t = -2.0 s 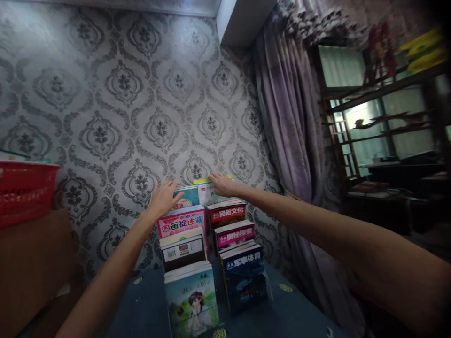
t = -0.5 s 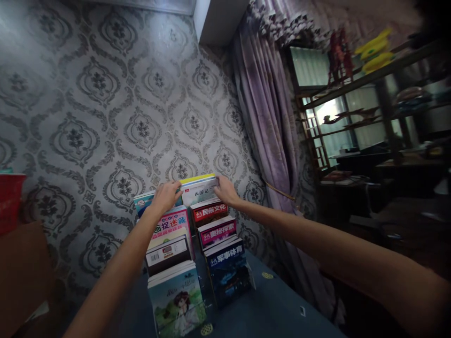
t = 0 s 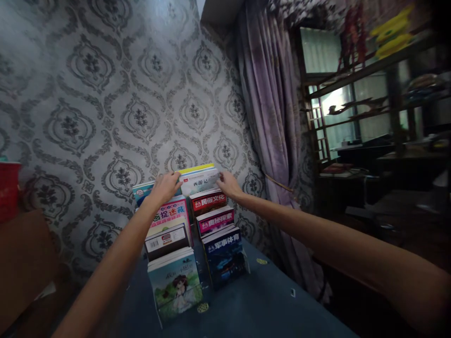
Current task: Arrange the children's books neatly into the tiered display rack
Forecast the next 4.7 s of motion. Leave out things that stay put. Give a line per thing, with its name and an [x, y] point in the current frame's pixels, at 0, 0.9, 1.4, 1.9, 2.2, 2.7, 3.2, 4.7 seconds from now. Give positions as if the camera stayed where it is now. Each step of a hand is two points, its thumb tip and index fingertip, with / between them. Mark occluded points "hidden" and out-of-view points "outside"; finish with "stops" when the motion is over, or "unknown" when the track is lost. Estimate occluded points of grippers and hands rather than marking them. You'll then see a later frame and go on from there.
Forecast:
left hand: [181, 182]/[181, 177] [196, 201]/[199, 197] [191, 208]/[197, 206] [194, 211]/[200, 201] [198, 215]/[202, 204] [198, 227]/[208, 216] [195, 227]/[206, 217] [196, 225]/[198, 224]
right hand: [217, 181]/[216, 174] [217, 188]/[216, 187] [227, 197]/[225, 198] [223, 195]/[219, 186] [223, 195]/[218, 185] [228, 211]/[225, 216] [225, 207]/[224, 212] [225, 208]/[225, 213]

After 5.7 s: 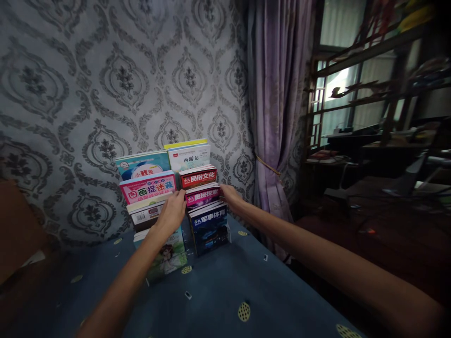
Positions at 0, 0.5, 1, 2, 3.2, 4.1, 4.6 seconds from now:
left hand: [184, 201]/[188, 198] [178, 196]/[185, 192] [182, 203]/[186, 192] [181, 202]/[187, 197] [182, 179]/[184, 181] [174, 170]/[177, 171] [180, 178]/[182, 178]
right hand: [216, 182]/[215, 190] [219, 181]/[215, 191] [218, 183]/[216, 193] [221, 186]/[220, 191] [217, 194]/[219, 192] [219, 196]/[213, 196] [216, 199]/[216, 197]

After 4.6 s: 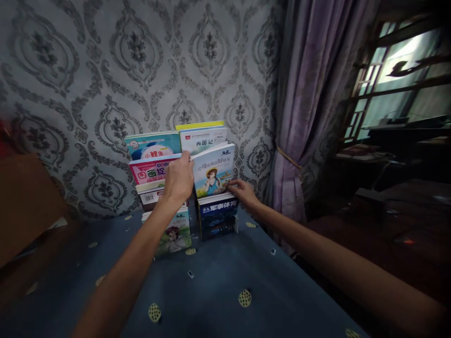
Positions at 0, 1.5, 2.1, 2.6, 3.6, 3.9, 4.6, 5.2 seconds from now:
pale blue book with girl in straw hat: [213, 172] [214, 187] [214, 186] [215, 186] [207, 184] [205, 184] [211, 186] [215, 186]
left hand: [191, 162]/[193, 162] [198, 192]/[194, 189] [200, 193]/[198, 194] [200, 194]/[195, 191] [201, 192]/[196, 192] [200, 193]/[197, 190] [198, 194]/[195, 185] [196, 194]/[194, 184]
right hand: [228, 188]/[228, 185] [229, 188]/[226, 191] [230, 189]/[227, 187] [231, 189]/[228, 188] [213, 189]/[205, 176] [210, 187]/[204, 175] [222, 182]/[221, 166] [230, 182]/[227, 172]

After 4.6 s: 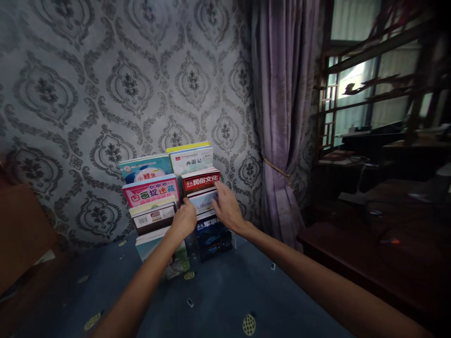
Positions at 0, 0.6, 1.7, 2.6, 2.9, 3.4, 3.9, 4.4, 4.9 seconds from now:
left hand: [191, 211]/[188, 203] [189, 212]/[187, 201] [189, 209]/[188, 205] [196, 223]/[194, 220] [195, 223]/[194, 221] [196, 224]/[195, 221] [190, 226]/[192, 216] [200, 243]/[194, 228] [201, 239]/[192, 222]
right hand: [213, 198]/[211, 183] [221, 197]/[217, 188] [219, 197]/[219, 194] [228, 209]/[222, 210] [229, 209]/[225, 211] [230, 210]/[225, 212] [230, 209]/[227, 213] [228, 208]/[225, 212] [228, 208]/[225, 210]

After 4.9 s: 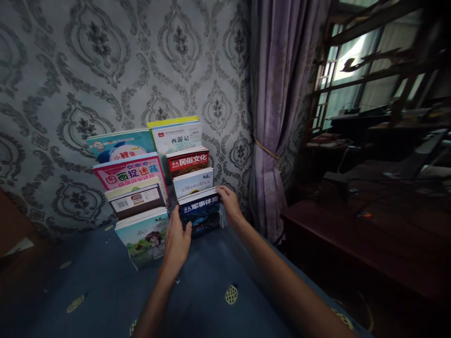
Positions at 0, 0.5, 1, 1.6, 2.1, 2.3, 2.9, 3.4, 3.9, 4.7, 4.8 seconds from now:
left hand: [187, 220]/[178, 204] [186, 218]/[178, 202] [184, 218]/[179, 203] [185, 220]/[179, 203] [187, 224]/[178, 205] [185, 226]/[179, 207] [185, 227]/[183, 211] [191, 235]/[182, 215] stops
right hand: [216, 189]/[213, 191] [216, 189]/[215, 190] [217, 189]/[211, 187] [216, 190]/[210, 186] [217, 194]/[210, 185] [218, 194]/[209, 186] [213, 191]/[206, 191] [193, 200]/[187, 199] [191, 200]/[190, 201] [194, 201]/[193, 203] [194, 200]/[195, 203]

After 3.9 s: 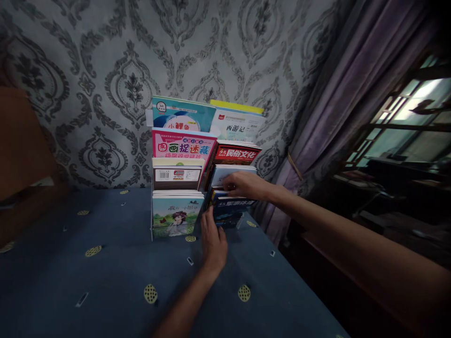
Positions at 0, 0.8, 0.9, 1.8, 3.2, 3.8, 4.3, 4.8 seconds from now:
blue book with yellow heart: hidden hidden hidden hidden [242, 212] [236, 211] [231, 212] [236, 211]
navy military and sports book: [230, 211] [231, 212] [231, 212] [243, 212] [225, 196] hidden hidden hidden
left hand: [218, 228]/[213, 205] [216, 227]/[213, 205] [217, 227]/[212, 205] [225, 206]/[226, 193] [221, 191]/[221, 189] [224, 188]/[224, 189] [227, 195]/[225, 196] [227, 196]/[230, 195]

